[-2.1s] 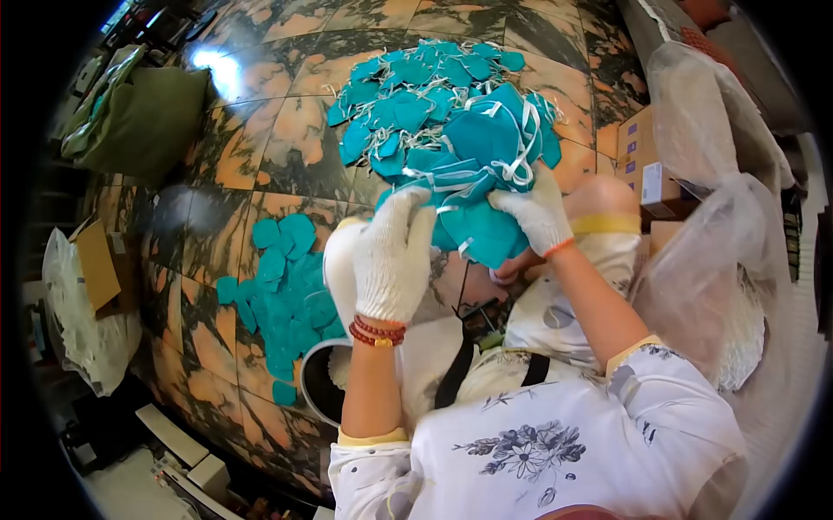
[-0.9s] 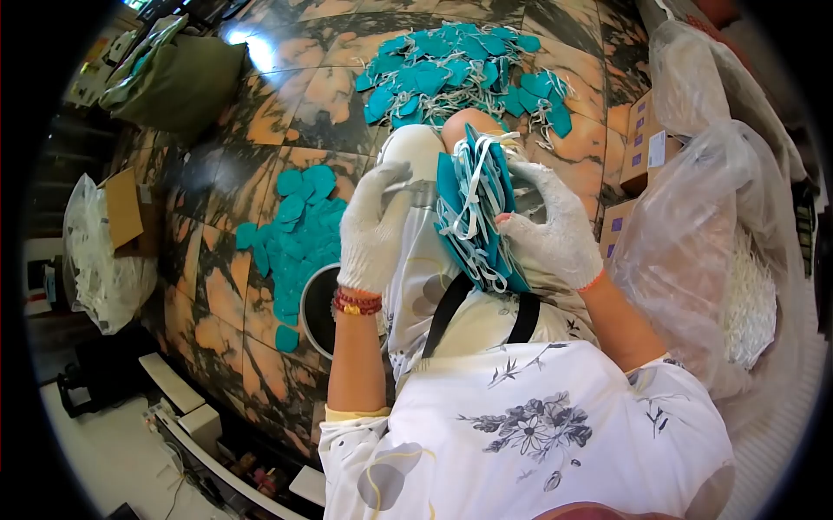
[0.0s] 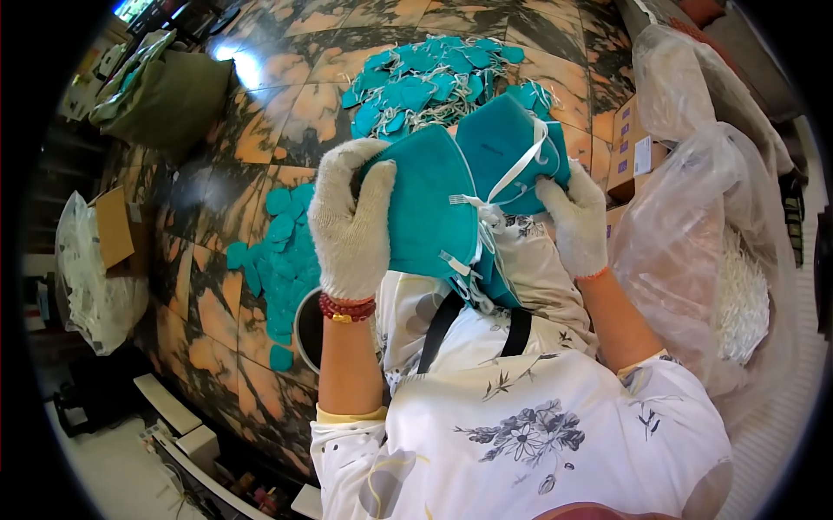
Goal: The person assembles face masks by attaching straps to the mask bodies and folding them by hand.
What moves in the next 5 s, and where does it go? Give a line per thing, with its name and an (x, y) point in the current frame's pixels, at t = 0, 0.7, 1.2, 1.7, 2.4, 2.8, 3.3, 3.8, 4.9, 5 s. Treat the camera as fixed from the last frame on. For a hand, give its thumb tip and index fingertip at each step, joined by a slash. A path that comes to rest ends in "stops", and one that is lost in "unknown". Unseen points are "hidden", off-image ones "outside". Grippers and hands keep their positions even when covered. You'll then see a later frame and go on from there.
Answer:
small stack of teal face masks: (469, 182) (532, 156) (572, 90) (513, 163) (454, 157) (476, 121) (489, 70) (534, 45) (462, 97) (468, 97)
left hand: (390, 172)/(381, 149) (367, 168)/(367, 143) (485, 286)/(506, 248) (476, 165)/(480, 127) (355, 114)/(386, 106) (429, 121)/(433, 109) (479, 112)/(481, 129) (464, 295)/(485, 277) (489, 157)/(469, 122) (484, 163)/(481, 145)
right hand: (542, 179)/(535, 161) (552, 175)/(554, 151) (604, 94)/(613, 84) (548, 127)/(535, 83) (509, 133)/(494, 110) (506, 110)/(511, 71) (498, 101)/(490, 95) (552, 68)/(539, 87) (467, 142)/(464, 124) (481, 136)/(479, 110)

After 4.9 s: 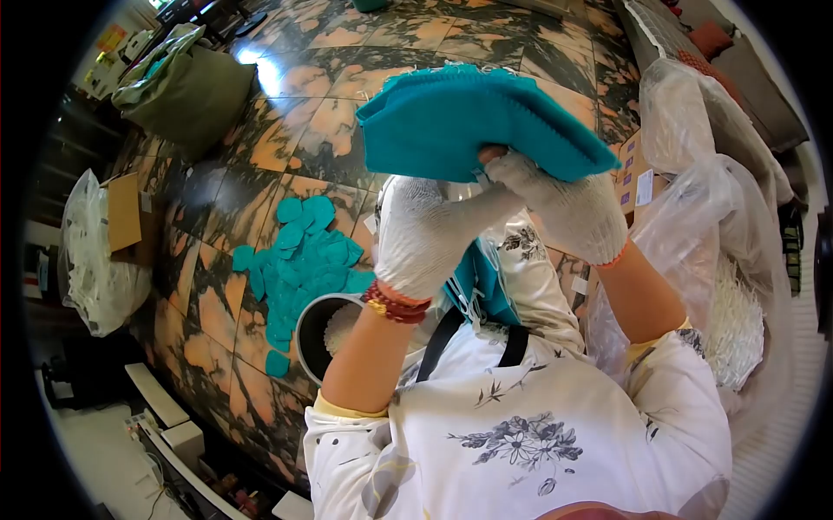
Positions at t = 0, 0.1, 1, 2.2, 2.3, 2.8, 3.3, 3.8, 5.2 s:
small stack of teal face masks: (479, 125) (484, 125) (616, 82) (603, 189) (589, 137) (508, 123) (575, 75) (550, 84) (579, 98)
left hand: (499, 179)/(483, 147) (494, 184)/(492, 169) (484, 261)/(492, 275) (348, 335)/(353, 340) (354, 342)/(355, 332) (452, 268)/(446, 216) (458, 271)/(464, 290) (512, 308)/(517, 296) (488, 299)/(490, 286)
right hand: (482, 163)/(479, 148) (493, 159)/(493, 137) (618, 80)/(596, 85) (593, 180)/(552, 173) (588, 158)/(562, 140) (514, 124)/(461, 137) (593, 87)/(555, 82) (583, 105)/(528, 92) (602, 114)/(566, 109)

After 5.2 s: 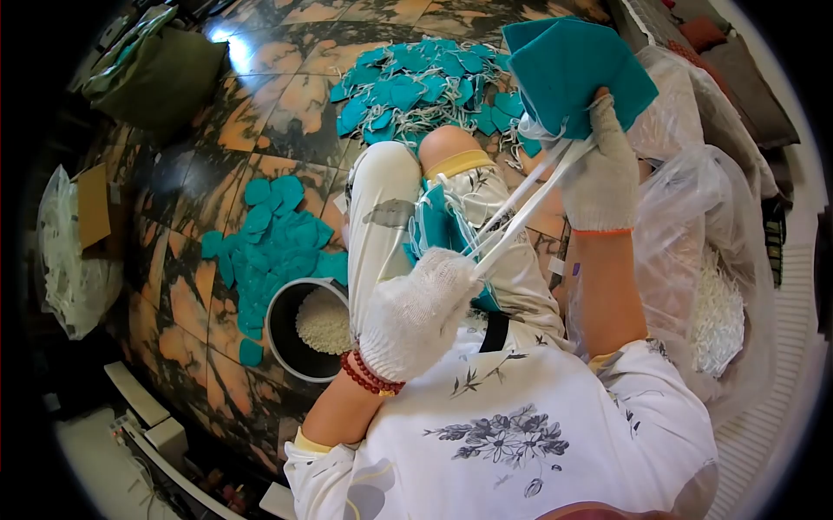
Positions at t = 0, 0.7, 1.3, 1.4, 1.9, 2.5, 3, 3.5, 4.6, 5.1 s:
small stack of teal face masks: (577, 75) (587, 96) (463, 279) (468, 312) (522, 395) (593, 161) (444, 209) (366, 189) (423, 289) (436, 364)
bunch of white elastic straps: hidden hidden hidden hidden hidden hidden hidden (444, 203) (443, 238) (520, 331)
left hand: (469, 291)/(472, 277) (419, 224)/(446, 223) (410, 278)/(414, 261) (419, 294)/(429, 274) (422, 402)/(437, 382) (320, 335)/(321, 329) (367, 264)/(333, 203) (351, 193)/(337, 183) (436, 292)/(410, 204) (461, 370)/(450, 332)
right hand: (601, 95)/(560, 86) (595, 92)/(539, 87) (482, 296)/(458, 263) (489, 312)/(462, 286) (526, 407)/(511, 385) (609, 174)/(597, 161) (452, 232)/(439, 193) (542, 145)/(543, 112) (455, 237)/(428, 228) (530, 374)/(529, 367)

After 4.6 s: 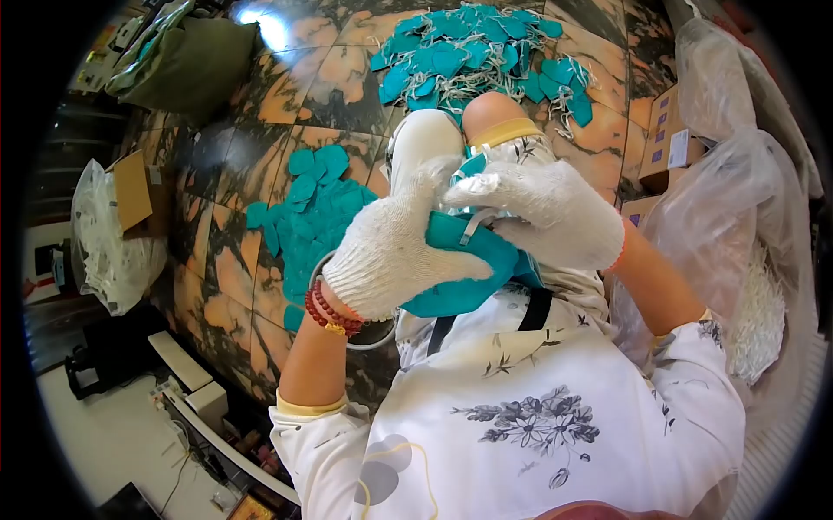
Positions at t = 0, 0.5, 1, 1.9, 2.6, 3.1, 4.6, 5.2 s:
small stack of teal face masks: (458, 266) (466, 347) (429, 328) (402, 355) (410, 284) (439, 279) (434, 333) (464, 418)
bunch of white elastic straps: (479, 214) (550, 324) (540, 234) (645, 293) (463, 220) (503, 169) (480, 268) (535, 374)
left hand: (472, 269)/(446, 176) (490, 356)/(482, 314) (437, 330)/(423, 289) (391, 347)/(385, 331) (360, 210)/(406, 215) (451, 259)/(406, 222) (441, 324)/(417, 305) (477, 401)/(452, 387)
right hand: (492, 213)/(462, 204) (554, 375)/(556, 364) (543, 272)/(512, 219) (667, 269)/(655, 295) (462, 267)/(461, 244) (496, 212)/(479, 171) (483, 319)/(457, 227) (538, 396)/(508, 394)

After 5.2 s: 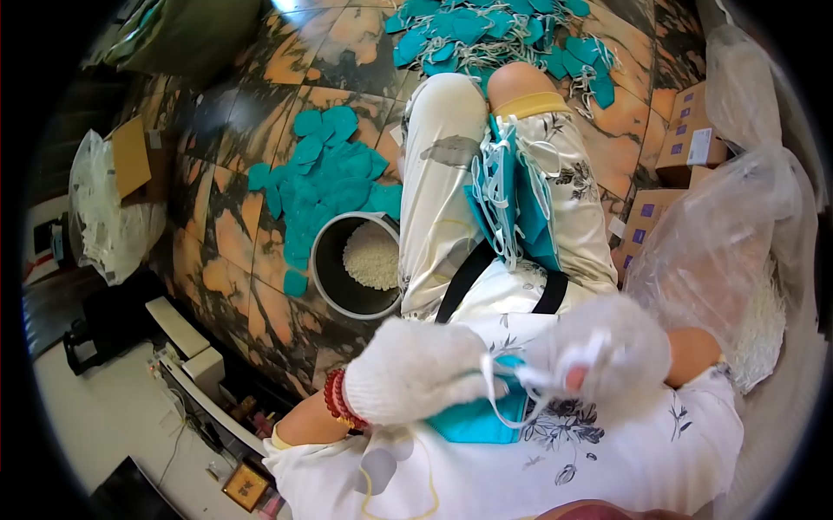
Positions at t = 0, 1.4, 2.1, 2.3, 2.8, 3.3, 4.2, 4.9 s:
small stack of teal face masks: (479, 409) (320, 176) hidden hidden hidden hidden hidden hidden
small stack of teal face masks: hidden hidden hidden hidden (538, 210) (614, 102) (547, 34) (639, 19)
bunch of white elastic straps: (560, 370) (815, 274) hidden hidden hidden hidden hidden hidden
left hand: (494, 392)/(468, 375) (313, 192)/(315, 191) (444, 178)/(445, 165) (462, 152)/(484, 123) (501, 162)/(490, 131) (317, 171)/(320, 143) (529, 82)/(495, 29) (470, 216)/(482, 220)

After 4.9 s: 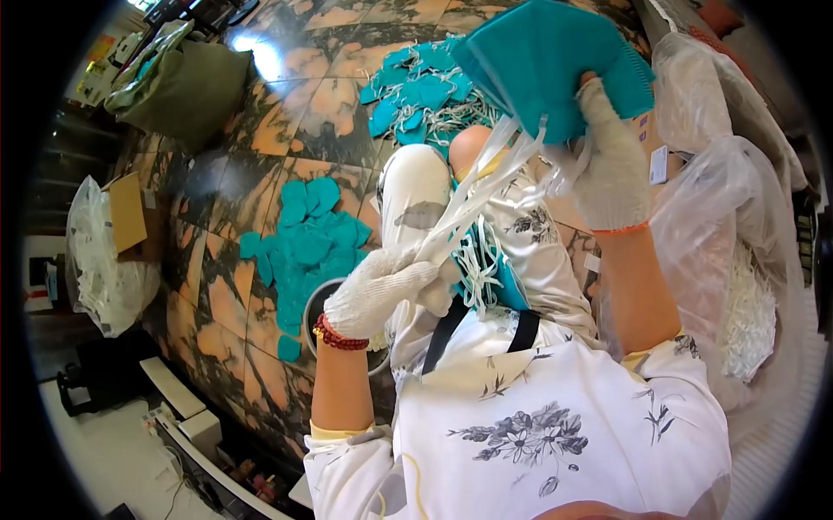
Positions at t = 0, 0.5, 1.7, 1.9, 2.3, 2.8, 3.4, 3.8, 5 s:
small stack of teal face masks: (553, 71) (590, 220) (640, 164) (632, 139) (616, 122) (658, 141) (676, 144) (551, 298) (464, 225)
left hand: (435, 266)/(447, 270) (441, 305)/(445, 320) (357, 334)/(355, 321) (360, 302)/(351, 282) (499, 308)/(508, 243) (494, 288)/(499, 290) (504, 276)/(502, 294) (457, 315)/(457, 326) (375, 275)/(355, 241)
right hand: (595, 83)/(562, 72) (563, 182)/(532, 166) (637, 146)/(591, 137) (632, 154)/(582, 112) (584, 97)/(545, 124) (624, 100)/(594, 120) (644, 97)/(609, 111) (539, 300)/(506, 271) (476, 216)/(467, 191)

